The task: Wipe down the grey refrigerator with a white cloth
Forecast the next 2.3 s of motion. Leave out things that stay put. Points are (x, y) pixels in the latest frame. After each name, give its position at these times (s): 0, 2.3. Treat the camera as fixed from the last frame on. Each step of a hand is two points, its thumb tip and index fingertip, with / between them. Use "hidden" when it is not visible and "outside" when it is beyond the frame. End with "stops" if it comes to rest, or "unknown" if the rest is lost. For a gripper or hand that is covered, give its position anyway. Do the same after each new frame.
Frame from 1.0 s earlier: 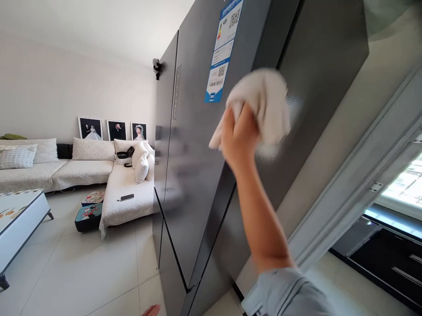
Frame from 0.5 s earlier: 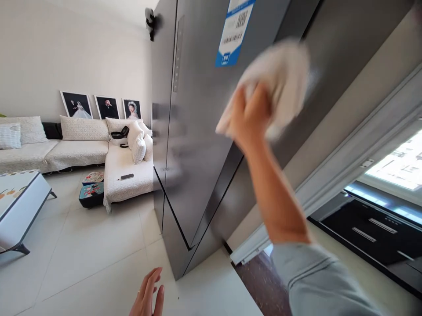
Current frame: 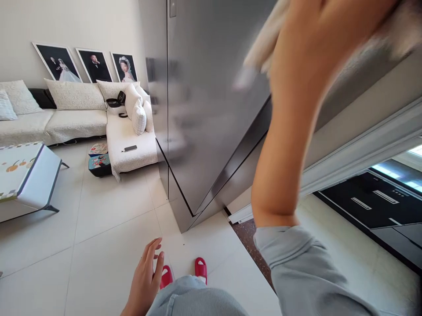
white cleaning cloth: (270, 37) (222, 181)
left hand: (160, 252)/(161, 240) (182, 269)/(178, 257)
right hand: (294, 57)/(304, 19) (201, 187)/(203, 187)

